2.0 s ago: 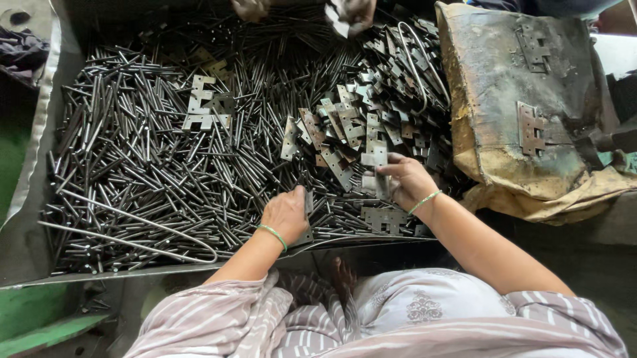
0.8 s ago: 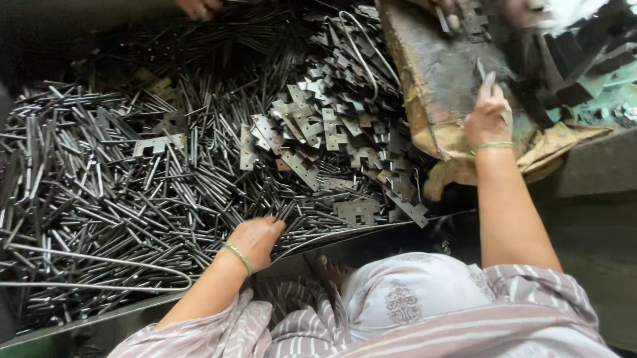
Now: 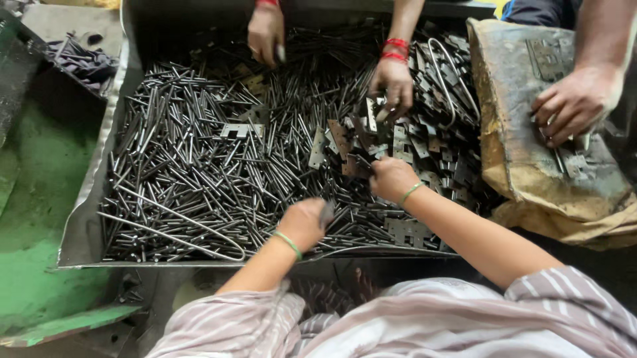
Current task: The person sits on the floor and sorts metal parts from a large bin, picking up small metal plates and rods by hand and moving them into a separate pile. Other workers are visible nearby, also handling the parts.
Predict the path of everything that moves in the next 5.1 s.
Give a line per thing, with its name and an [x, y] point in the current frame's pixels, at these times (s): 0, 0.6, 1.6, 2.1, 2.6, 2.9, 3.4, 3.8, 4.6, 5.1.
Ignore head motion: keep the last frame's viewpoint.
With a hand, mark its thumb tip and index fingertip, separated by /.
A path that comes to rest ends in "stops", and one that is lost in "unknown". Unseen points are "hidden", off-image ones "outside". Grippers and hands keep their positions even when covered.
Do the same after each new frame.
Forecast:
long U-shaped metal rod: [174, 229] [174, 229] [174, 229] [174, 229] [174, 229] [186, 235] [270, 207] [296, 163] [225, 95] [263, 134]
steel hinge plates with pin: [364, 165] [392, 189] [362, 191] [593, 142] hidden hidden hidden [581, 153] stops
left hand: [321, 216]/[322, 207] [312, 216]/[317, 205] [349, 211]/[356, 197] [195, 196]/[165, 181] [186, 205]/[130, 204] [183, 189]/[182, 182] [295, 197]/[298, 172] [145, 211]/[105, 198] [129, 210]/[122, 210] [129, 207]/[126, 208]
right hand: [372, 179]/[378, 173] [398, 189]/[395, 184] [382, 201]/[370, 177] [569, 170]/[600, 146] [431, 180]/[421, 159] [363, 224]/[348, 199] [330, 226]/[320, 193] [340, 202]/[340, 164] [258, 119]/[264, 89] [313, 146]/[306, 115]

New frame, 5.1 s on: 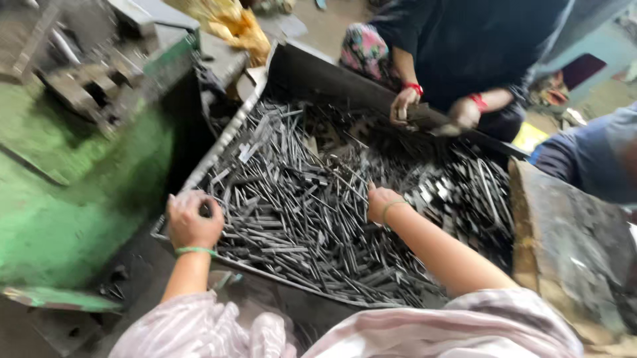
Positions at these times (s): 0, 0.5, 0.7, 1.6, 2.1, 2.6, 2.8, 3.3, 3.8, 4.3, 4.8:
long U-shaped metal rod: [350, 184] [421, 233] [422, 208] [410, 212] [412, 197] [379, 192] [404, 206] [400, 186] [348, 193] [441, 223] [345, 181]
right hand: [375, 208]/[373, 182] [459, 276]/[449, 234] [446, 253]/[446, 212] [453, 254]/[439, 219] [439, 233]/[435, 195] [418, 215]/[402, 192] [442, 240]/[432, 208] [444, 229]/[434, 188] [390, 209]/[375, 186] [493, 259]/[470, 221] [374, 197]/[360, 175]

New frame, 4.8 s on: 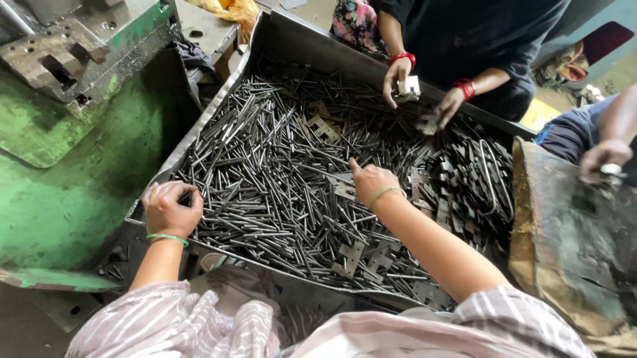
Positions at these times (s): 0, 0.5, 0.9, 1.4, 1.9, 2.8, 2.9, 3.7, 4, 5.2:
long U-shaped metal rod: [333, 167] [374, 206] [432, 252] [414, 210] [361, 207] [483, 277] [489, 233] [303, 124] [339, 161] [309, 125]
left hand: [195, 191]/[193, 192] [189, 189]/[187, 191] [187, 184]/[185, 189] [189, 184]/[186, 189] [187, 186]/[183, 190] [202, 196]/[196, 192] [204, 202]/[199, 195] [210, 203]/[207, 203] [211, 204]/[207, 205] [221, 201]/[216, 200]
right hand: [367, 182]/[353, 158] [425, 233]/[413, 203] [484, 298]/[462, 253] [445, 259]/[451, 212] [412, 240]/[401, 209] [539, 339]/[534, 288] [528, 301]/[537, 259] [325, 154]/[328, 132] [376, 190]/[371, 167] [329, 163]/[336, 141]

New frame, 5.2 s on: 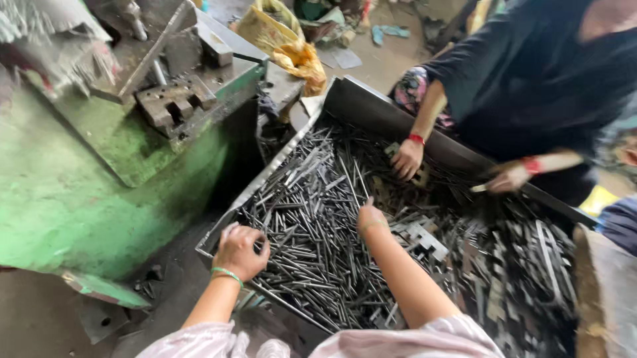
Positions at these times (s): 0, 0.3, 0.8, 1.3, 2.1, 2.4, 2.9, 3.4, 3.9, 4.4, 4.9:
long U-shaped metal rod: [353, 179] [373, 199] [439, 245] [365, 197] [463, 239] [449, 287] [473, 269] [542, 261] [532, 264] outside [566, 317]
hooked U-shaped metal rod: [552, 264] [552, 264] [552, 264] [552, 264] [552, 264] [552, 264] [552, 264] [552, 264] [552, 264] outside [545, 308]
left hand: [268, 243]/[263, 241] [269, 241]/[264, 240] [266, 239]/[261, 240] [260, 237]/[253, 237] [259, 232]/[253, 230] [258, 229]/[252, 227] [291, 246]/[291, 239] [300, 256]/[299, 248] [290, 253]/[288, 246] stops
right hand: [368, 218]/[376, 197] [400, 245]/[402, 217] [474, 283]/[467, 246] [382, 227]/[385, 209] [498, 313]/[503, 267] [497, 341]/[481, 293] [494, 326]/[508, 293] [533, 300]/[556, 287] [537, 313]/[551, 293] outside outside/[579, 351]

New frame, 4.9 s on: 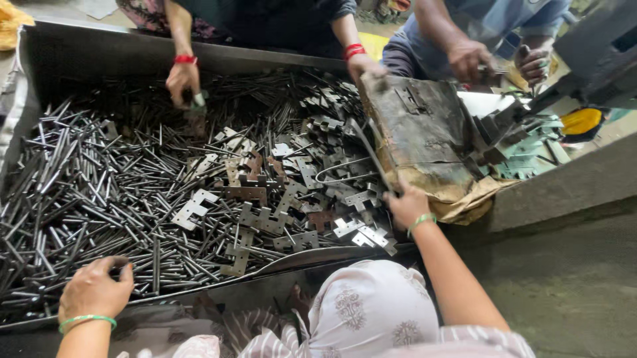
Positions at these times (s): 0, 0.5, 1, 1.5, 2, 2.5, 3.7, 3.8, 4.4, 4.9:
long U-shaped metal rod: [376, 154] [380, 203] [371, 176] [200, 182] [106, 316] [81, 309] stops
steel hinge plates with pin: hidden hidden hidden hidden hidden hidden [227, 168] [261, 201] [282, 207] [364, 159]
left hand: [130, 266]/[123, 262] [127, 271]/[122, 266] [135, 265]/[131, 262] [231, 274]/[225, 262] [248, 272]/[234, 248] [217, 242]/[214, 225] [245, 198]/[240, 178] [255, 221]/[259, 205] [268, 200]/[275, 197] [298, 220]/[302, 202]
right hand: [384, 197]/[397, 171] [405, 231]/[406, 206] [392, 209]/[403, 182] [268, 214]/[258, 173] [155, 285]/[124, 255] [416, 211]/[416, 187] [346, 206]/[336, 190] [345, 213]/[334, 201] [317, 202]/[311, 186] [371, 160]/[366, 150]

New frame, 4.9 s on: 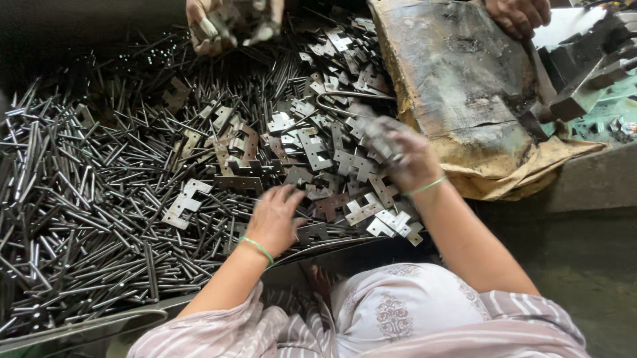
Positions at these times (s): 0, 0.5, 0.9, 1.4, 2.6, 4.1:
steel hinge plates with pin: [380, 141] [478, 108] stops
steel hinge plates with pin: hidden [298, 181] [240, 185] [291, 219] [493, 97] [494, 110]
notched steel hinge plate: hidden hidden [341, 147] [355, 133] hidden hidden
brownish hinge plates with pin: hidden hidden hidden hidden [310, 229] [301, 198]
left hand: [300, 212]/[304, 189] [288, 211]/[290, 202] [224, 181]/[227, 169] [290, 211]/[293, 206] [296, 231]/[299, 225] [282, 185]/[294, 175]
right hand: [392, 135]/[385, 120] [418, 126]/[414, 105] [349, 184]/[339, 148] [361, 153]/[365, 129] [497, 103]/[499, 81] [321, 201]/[311, 164]

